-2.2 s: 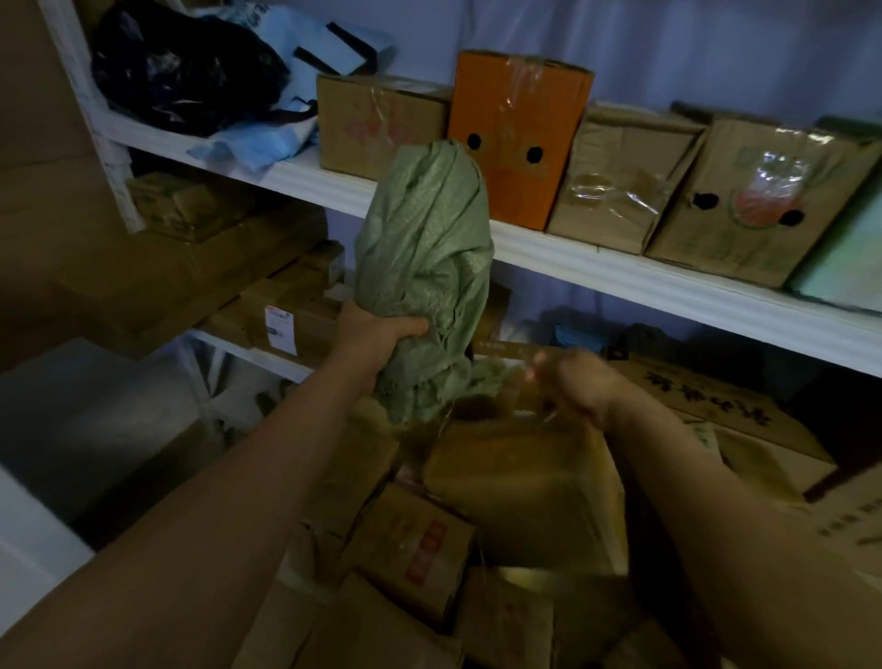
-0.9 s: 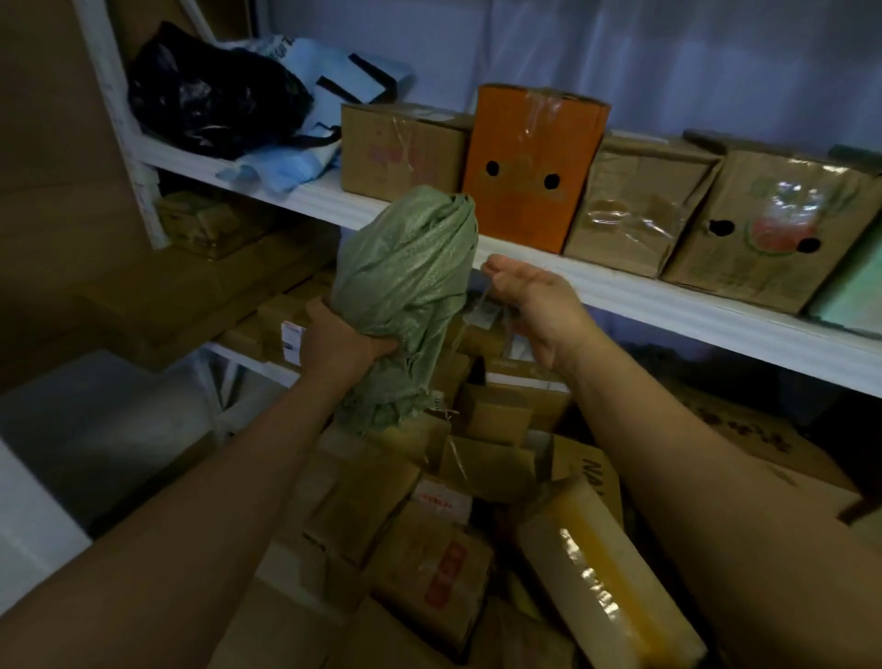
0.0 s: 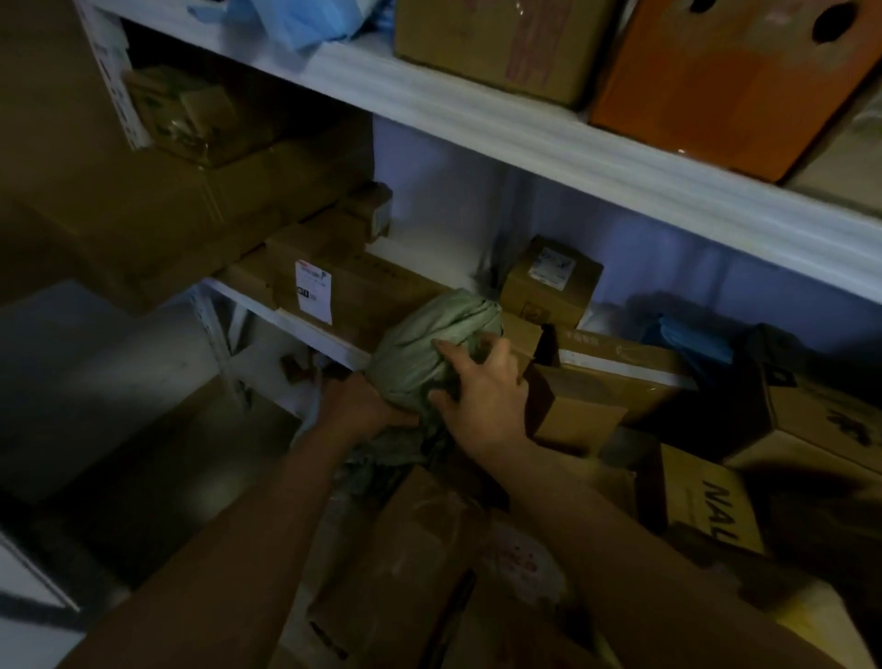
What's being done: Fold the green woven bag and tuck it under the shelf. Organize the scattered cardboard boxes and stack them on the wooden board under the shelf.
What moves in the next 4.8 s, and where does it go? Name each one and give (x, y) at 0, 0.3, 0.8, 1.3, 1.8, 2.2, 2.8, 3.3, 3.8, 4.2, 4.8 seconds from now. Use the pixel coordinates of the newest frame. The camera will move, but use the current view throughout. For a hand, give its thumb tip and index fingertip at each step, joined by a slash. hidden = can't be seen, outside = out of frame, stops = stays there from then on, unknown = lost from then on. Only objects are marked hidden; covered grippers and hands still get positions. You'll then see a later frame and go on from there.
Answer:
green woven bag: (420, 366) (417, 402) (418, 426) (423, 423) (443, 417) (414, 398) stops
large yellow-taped box: (820, 628) (820, 628) (820, 628) (820, 628) (820, 628) (820, 628) outside outside outside stops
left hand: (422, 421)/(396, 370) (424, 439)/(378, 370) (392, 492)/(385, 411) (402, 483)/(395, 389) (454, 444)/(425, 377) (633, 480)/(618, 486) outside/(793, 648) outside outside outside outside
right hand: (433, 386)/(440, 333) (413, 403)/(415, 364) (405, 437)/(406, 388) (429, 409)/(431, 369) (508, 398)/(497, 377) (678, 474)/(651, 445) outside outside outside outside outside

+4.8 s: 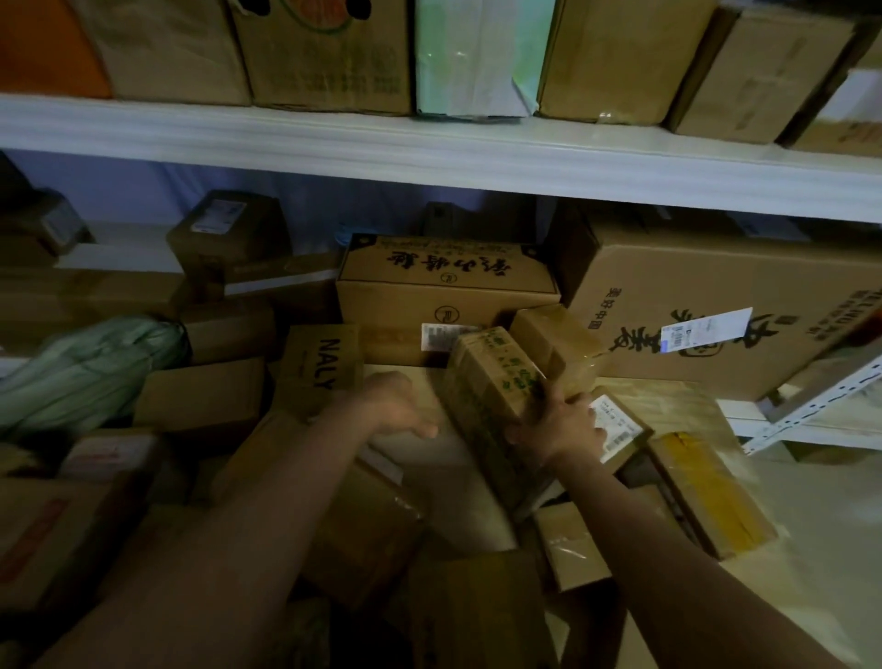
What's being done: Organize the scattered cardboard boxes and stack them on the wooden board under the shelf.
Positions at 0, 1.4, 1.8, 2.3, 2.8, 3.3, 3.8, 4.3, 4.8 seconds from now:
yellow-taped box with blue-marked label: hidden outside outside outside (727, 492) (765, 365) (701, 405) (691, 402) (691, 402)
slim taped box: (239, 647) (239, 647) (239, 647) (239, 647) (239, 647) (239, 647) (239, 647) (256, 614) (272, 583)
small box with faded red print: (186, 563) (186, 563) (186, 563) (186, 563) (186, 563) (186, 563) (186, 563) (167, 566) (224, 482)
left hand: (436, 433)/(417, 407) (542, 657)/(511, 595) outside/(555, 607) (733, 656)/(628, 428) (735, 473)/(674, 411) (624, 462)/(602, 442) (613, 466)/(598, 454) (302, 539)/(298, 498) outside
right hand: (505, 425)/(544, 379) (540, 519)/(607, 575) (577, 554)/(579, 620) (643, 516)/(582, 498) (781, 480)/(747, 452) (812, 379)/(834, 402) (704, 426)/(719, 431) (366, 580)/(353, 545) (332, 622)/(321, 536)

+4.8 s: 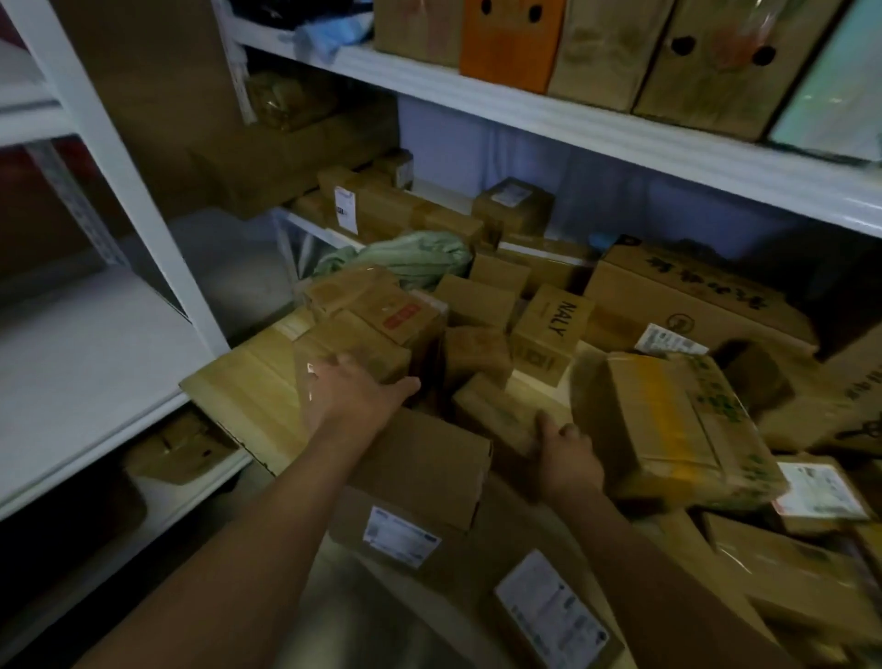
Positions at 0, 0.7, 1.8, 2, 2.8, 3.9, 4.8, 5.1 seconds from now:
large yellow-taped box: (645, 428) (645, 428) (645, 428) (645, 428) (646, 421) (630, 400) (590, 407) (590, 407)
box with green-lettered tape: (724, 421) (724, 421) (724, 421) (724, 421) (724, 421) (731, 424) (695, 421) (695, 421)
large plain box with shipping label: (413, 490) (453, 475) (427, 475) (427, 475) (427, 475) (427, 475) hidden hidden
slim taped box: (499, 418) (538, 409) (538, 409) (538, 409) (537, 428) (511, 431) stops
box with red stamp: (400, 317) (400, 317) (372, 309) (359, 309) (363, 312) hidden hidden hidden
square box with side label: (347, 352) (330, 374) (292, 373) (309, 368) (309, 368) hidden hidden hidden
left hand: (416, 378)/(343, 361) (446, 367)/(424, 371) (349, 348)/(310, 307) (368, 323)/(331, 283) (570, 398)/(579, 366) (720, 482)/(745, 432) outside (849, 517)/(822, 474)
right hand: (533, 460)/(544, 407) (527, 395)/(542, 401) (371, 328)/(405, 321) (388, 338)/(403, 340) (662, 463)/(698, 463) (780, 525)/(803, 492) outside outside

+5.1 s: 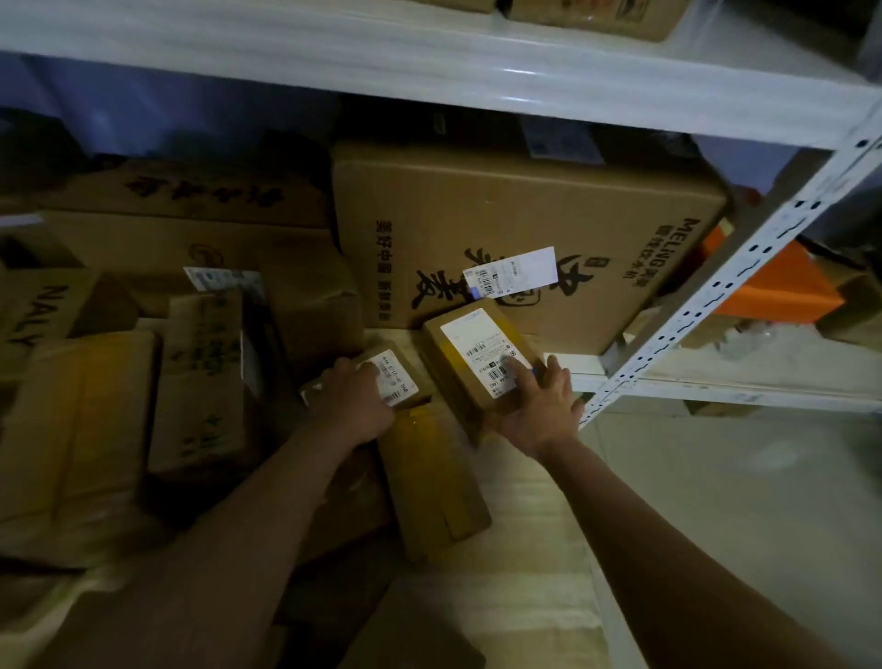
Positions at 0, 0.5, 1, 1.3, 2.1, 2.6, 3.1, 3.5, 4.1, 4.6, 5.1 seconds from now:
yellow-taped box with blue-marked label: (480, 356) (524, 359) stops
small box with red-marked label: (379, 382) (402, 382) (444, 340) stops
pink-printed box with yellow tape: (430, 476) (430, 476) (430, 476) (430, 476) (475, 516) (523, 494) (526, 568) (526, 568) (523, 482) (522, 480) (521, 462)
narrow clear-taped box: (347, 503) (347, 503) (347, 503) (347, 503) (316, 529) (360, 489) (422, 414) (380, 429) (404, 466) (438, 481) (423, 483)
left hand: (390, 405)/(374, 368) (411, 426)/(370, 355) (463, 354)/(416, 335) (433, 371)/(419, 364) (385, 509)/(376, 439) (385, 509)/(355, 416) (424, 468)/(389, 357) (358, 399)/(347, 402) (405, 485)/(407, 470) (425, 455)/(420, 450) (218, 289)/(250, 308)
right hand: (479, 413)/(512, 356) (484, 402)/(544, 369) (484, 392)/(536, 360) (489, 379)/(536, 363) (491, 462)/(512, 455) (547, 467)/(547, 473) (485, 363)/(432, 410) (418, 434)/(420, 426) (499, 483)/(562, 457) (515, 436)/(567, 413) (304, 297)/(360, 270)

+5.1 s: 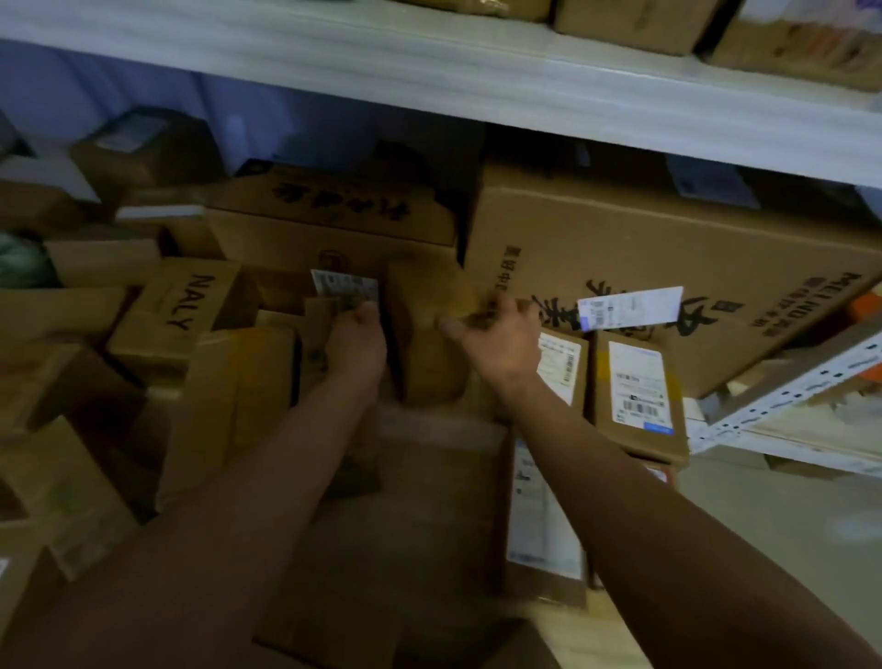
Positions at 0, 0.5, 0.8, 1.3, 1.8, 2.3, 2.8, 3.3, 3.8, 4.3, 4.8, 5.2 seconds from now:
large yellow-taped box: (227, 407) (227, 407) (227, 407) (227, 407) (227, 407) (227, 407) (227, 407) (227, 407) (227, 407) (227, 407) (227, 407) (222, 508)
box with green-lettered tape: (331, 345) (331, 345) (331, 345) (331, 345) (331, 345) (334, 382) (328, 388) (298, 354) (328, 342) (345, 328) (332, 333) (332, 333)
tape-wrapped brown box: (433, 328) (444, 322) (446, 363) (474, 363) (475, 377) stops
left hand: (363, 300)/(383, 318) (371, 284)/(387, 321) (461, 315)/(439, 356) (467, 398)/(444, 372) (468, 396)/(443, 363) (316, 370)/(298, 317) (298, 375)/(294, 350) (312, 381)/(298, 373) (300, 369)/(279, 331) (312, 350)/(300, 338) (223, 372)/(213, 388) (217, 432)/(194, 422)
right hand: (443, 316)/(490, 293) (431, 359)/(498, 306) (444, 425)/(480, 338) (519, 392)/(538, 369) (528, 384)/(546, 370) (301, 427)/(386, 382) (306, 446)/(377, 430) (346, 412)/(368, 366) (372, 399)/(375, 355) (403, 377)/(404, 340) (295, 414)/(315, 414) (266, 452)/(262, 488)

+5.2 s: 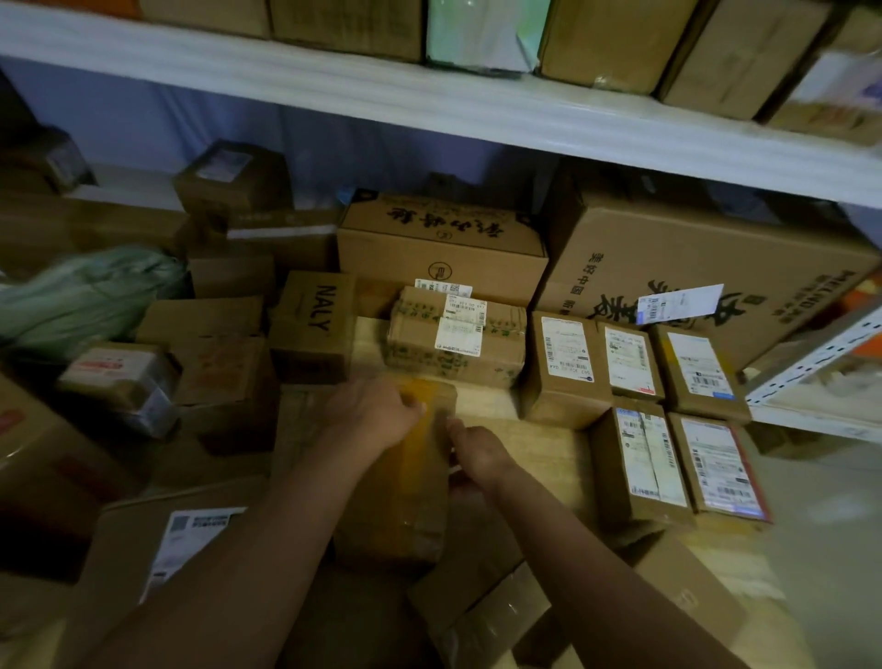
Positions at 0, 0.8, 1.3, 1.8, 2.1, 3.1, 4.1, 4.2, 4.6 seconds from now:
large yellow-taped box: (397, 469) (446, 422) (436, 408) (472, 393) (474, 403) stops
brown box with small sticker: (482, 593) (482, 593) (482, 593) (482, 593) (482, 593) (542, 513) (593, 525) (590, 520) (560, 461)
left hand: (422, 397)/(387, 394) (433, 409)/(432, 348) (423, 429)/(385, 388) (439, 437)/(416, 358) (522, 462)/(486, 419) (579, 558)/(564, 438) (613, 536)/(601, 502) (608, 532)/(601, 499) (571, 517)/(566, 500)
right hand: (451, 414)/(439, 447) (496, 444)/(515, 447) (471, 439)/(500, 426) (514, 431)/(535, 429) (550, 460)/(561, 495) (623, 453)/(602, 486) (651, 486)/(662, 497) (653, 488)/(663, 498) (616, 528)/(621, 493)

